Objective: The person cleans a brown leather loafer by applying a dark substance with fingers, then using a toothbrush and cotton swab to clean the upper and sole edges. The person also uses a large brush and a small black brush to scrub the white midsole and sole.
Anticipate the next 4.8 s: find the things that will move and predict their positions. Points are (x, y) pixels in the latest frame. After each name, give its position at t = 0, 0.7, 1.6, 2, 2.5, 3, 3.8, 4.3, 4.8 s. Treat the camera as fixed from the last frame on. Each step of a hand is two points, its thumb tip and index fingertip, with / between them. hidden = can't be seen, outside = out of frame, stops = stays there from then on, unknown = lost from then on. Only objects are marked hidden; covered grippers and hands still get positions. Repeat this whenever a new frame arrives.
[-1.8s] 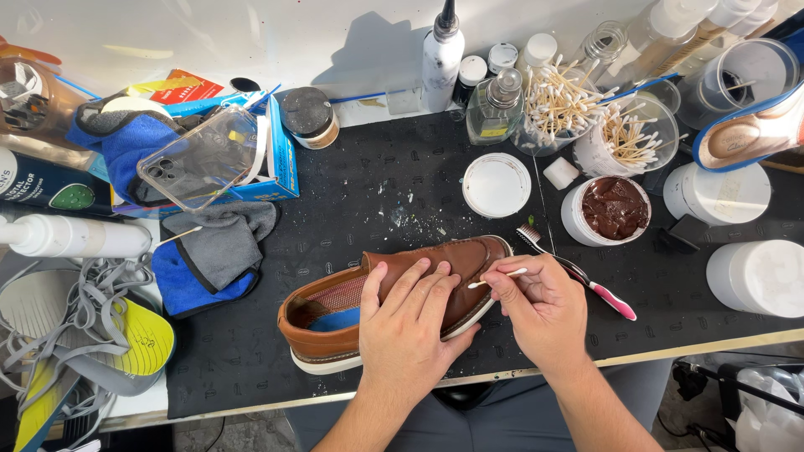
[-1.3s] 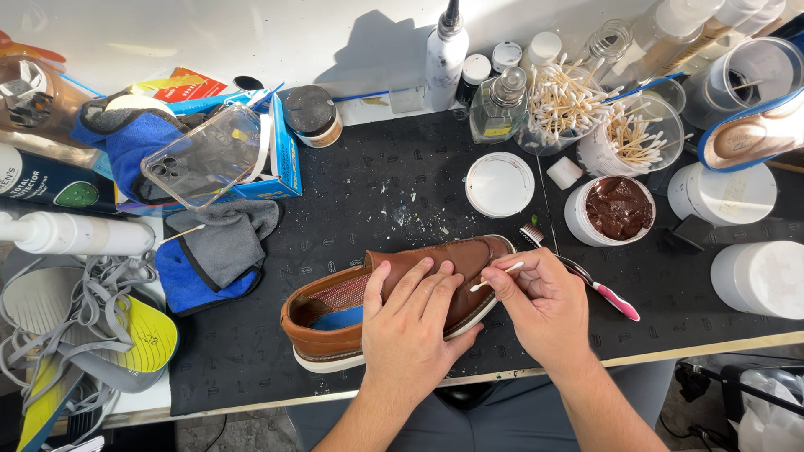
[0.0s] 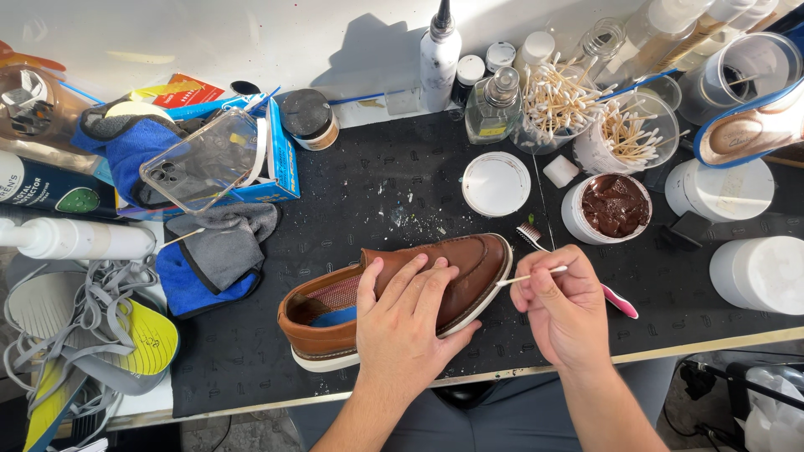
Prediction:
cotton swab: (531, 276) (538, 297) (493, 299) (482, 307) (493, 294) (496, 293) (480, 310) (483, 304) (518, 283)
right hand: (541, 269)/(542, 269) (543, 308)/(532, 295) (503, 307)/(504, 307) (494, 322)/(491, 308) (503, 311)/(498, 292) (504, 313)/(501, 292) (494, 316)/(491, 294) (488, 325)/(484, 300) (527, 298)/(522, 282)

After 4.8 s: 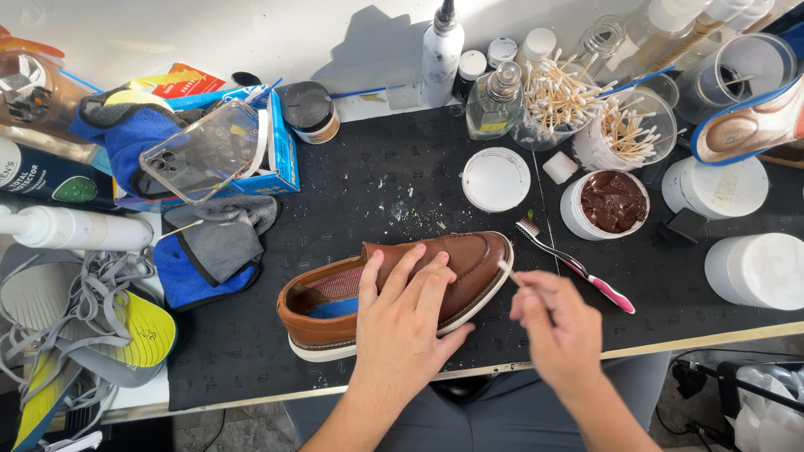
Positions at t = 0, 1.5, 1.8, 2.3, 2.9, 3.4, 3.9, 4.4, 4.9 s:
brown leather loafer: (392, 293) (387, 291) (387, 290) (386, 290) (388, 291) (399, 302) (403, 307) (398, 301) (394, 289)
cotton swab: (515, 277) (483, 289) (487, 281) (490, 276) (497, 269) (514, 292) (516, 294) (477, 314) (496, 267)
left hand: (463, 330)/(447, 268) (445, 319)/(436, 257) (447, 319)/(436, 257) (445, 320)/(436, 256) (446, 326)/(441, 264) (462, 347)/(457, 298) (352, 367)/(285, 301) (328, 350)/(286, 277) (310, 302)/(294, 261)
right hand: (524, 292)/(519, 276) (494, 302)/(495, 292) (496, 298)/(496, 287) (503, 289)/(504, 280) (508, 289)/(508, 281) (525, 300)/(526, 293) (522, 304)/(522, 291) (487, 322)/(489, 310) (505, 285)/(505, 271)

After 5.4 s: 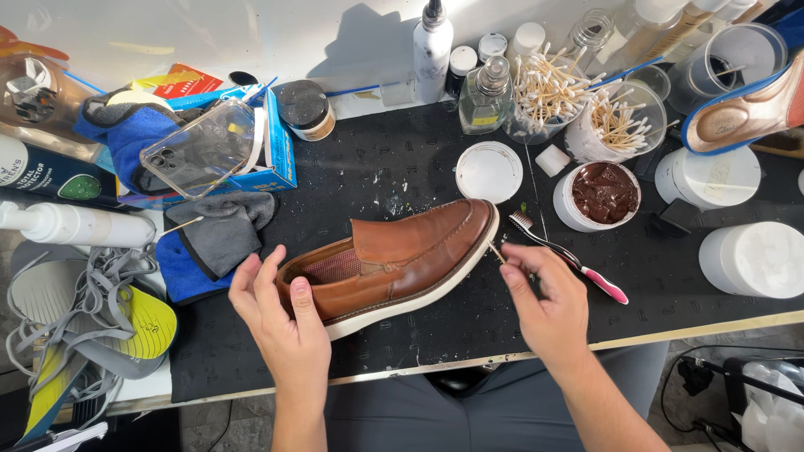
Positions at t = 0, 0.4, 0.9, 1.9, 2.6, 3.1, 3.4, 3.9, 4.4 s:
brown leather loafer: (387, 265) (398, 239) (377, 266) (360, 242) stops
cotton swab: (499, 255) (532, 237) (455, 314) (356, 304) (358, 333) (360, 342) (375, 302) (357, 321) (355, 337)
left hand: (302, 280)/(284, 256) (360, 297)/(365, 231) (343, 240)/(385, 225) (317, 296)/(330, 230) (320, 298)/(333, 231) (324, 299)/(339, 231) (326, 300)/(342, 233) (323, 300)/(339, 232) (319, 297)/(335, 230)
right hand: (504, 268)/(505, 248) (540, 257)/(537, 245) (464, 318)/(458, 310) (365, 310)/(358, 299) (368, 337)/(360, 330) (369, 341)/(360, 335) (378, 306)/(372, 297) (369, 324)/(362, 316) (364, 339)/(355, 333)

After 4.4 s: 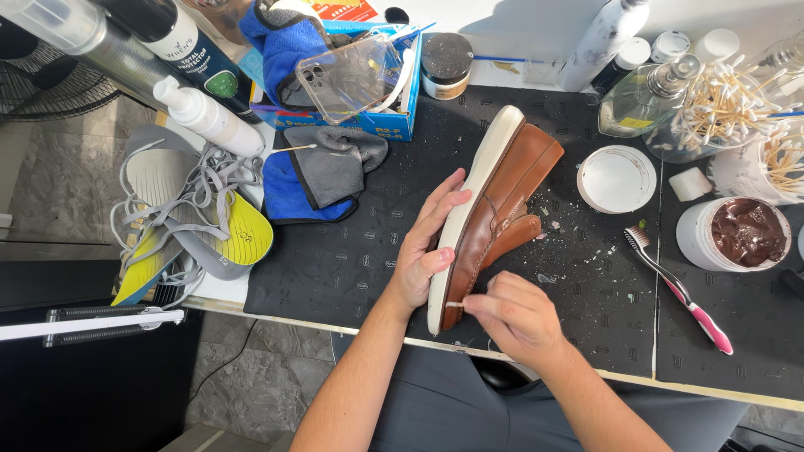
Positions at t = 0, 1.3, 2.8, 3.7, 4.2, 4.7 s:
brown leather loafer: (491, 216) (492, 215) (489, 215) (489, 215) (485, 214) (462, 246)
cotton swab: (461, 305) (458, 321) (461, 322) (455, 327) (453, 321) (532, 308)
left hand: (447, 255)/(469, 193) (442, 253)/(465, 192) (434, 250)/(459, 189) (435, 249)/(460, 189) (430, 245)/(452, 184) (393, 257)/(425, 194)
right hand: (466, 310)/(466, 301) (462, 325)/(463, 317) (465, 323)/(471, 318) (460, 330)/(467, 325) (458, 324)/(463, 316) (544, 314)/(542, 303)

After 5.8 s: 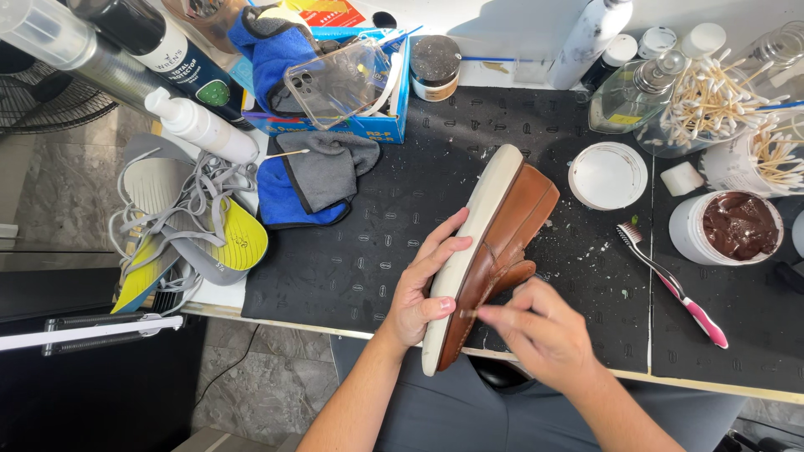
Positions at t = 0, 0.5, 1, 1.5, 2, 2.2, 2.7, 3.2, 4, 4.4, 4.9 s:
brown leather loafer: (489, 255) (486, 254) (472, 254) (551, 275) (564, 277) (557, 272) (536, 258) (536, 255) (492, 252) (493, 265) (502, 264)
cotton swab: (475, 314) (465, 325) (550, 307) outside (800, 289) stops
left hand: (450, 307)/(472, 242) (444, 304)/(468, 241) (420, 286)/(420, 210) (519, 368)/(484, 273) (506, 258)/(483, 162) (501, 248)/(469, 179) (483, 257)/(444, 209) (468, 250)/(429, 202) (493, 310)/(503, 279) (506, 304)/(500, 272) (510, 294)/(498, 276)
right hand: (493, 322)/(482, 310) (485, 335)/(468, 324) (563, 313)/(564, 300) outside (612, 373)/(709, 310) (640, 353)/(739, 294) (633, 311)/(685, 266) (583, 316)/(609, 273) (554, 300)/(606, 235) (581, 258)/(616, 208) (564, 287)/(657, 227)

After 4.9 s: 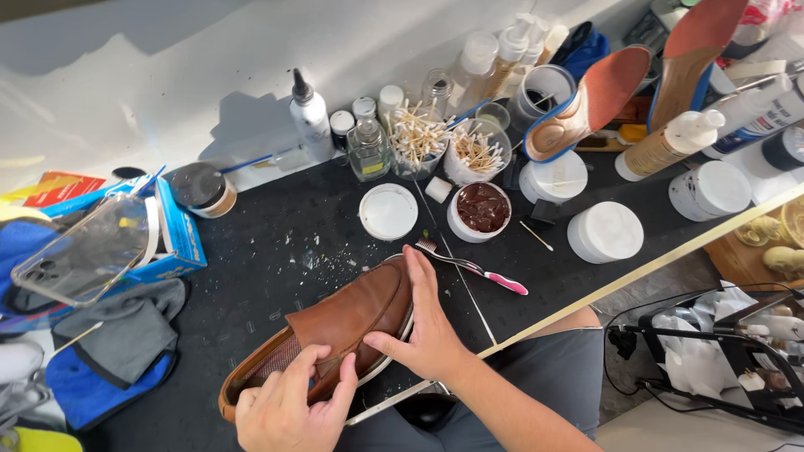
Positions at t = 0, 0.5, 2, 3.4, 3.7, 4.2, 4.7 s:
brown leather loafer: (327, 336) (332, 332) (323, 322) (327, 332) (315, 333) (288, 336) (292, 339)
large wooden shoe brush: hidden hidden hidden (435, 243) (447, 274) (463, 307) (499, 337)
left hand: (343, 360)/(320, 352) (331, 349)/(306, 336) (310, 337)/(296, 327) (367, 382)/(312, 309) (352, 387)/(299, 310) (317, 384)/(294, 347) (466, 327)/(459, 329)
right hand: (376, 331)/(413, 250) (535, 198)/(547, 172) (636, 92)/(672, 53) (423, 263)/(377, 257) (466, 291)/(453, 253) (498, 293)/(477, 260) (522, 326)/(516, 281)

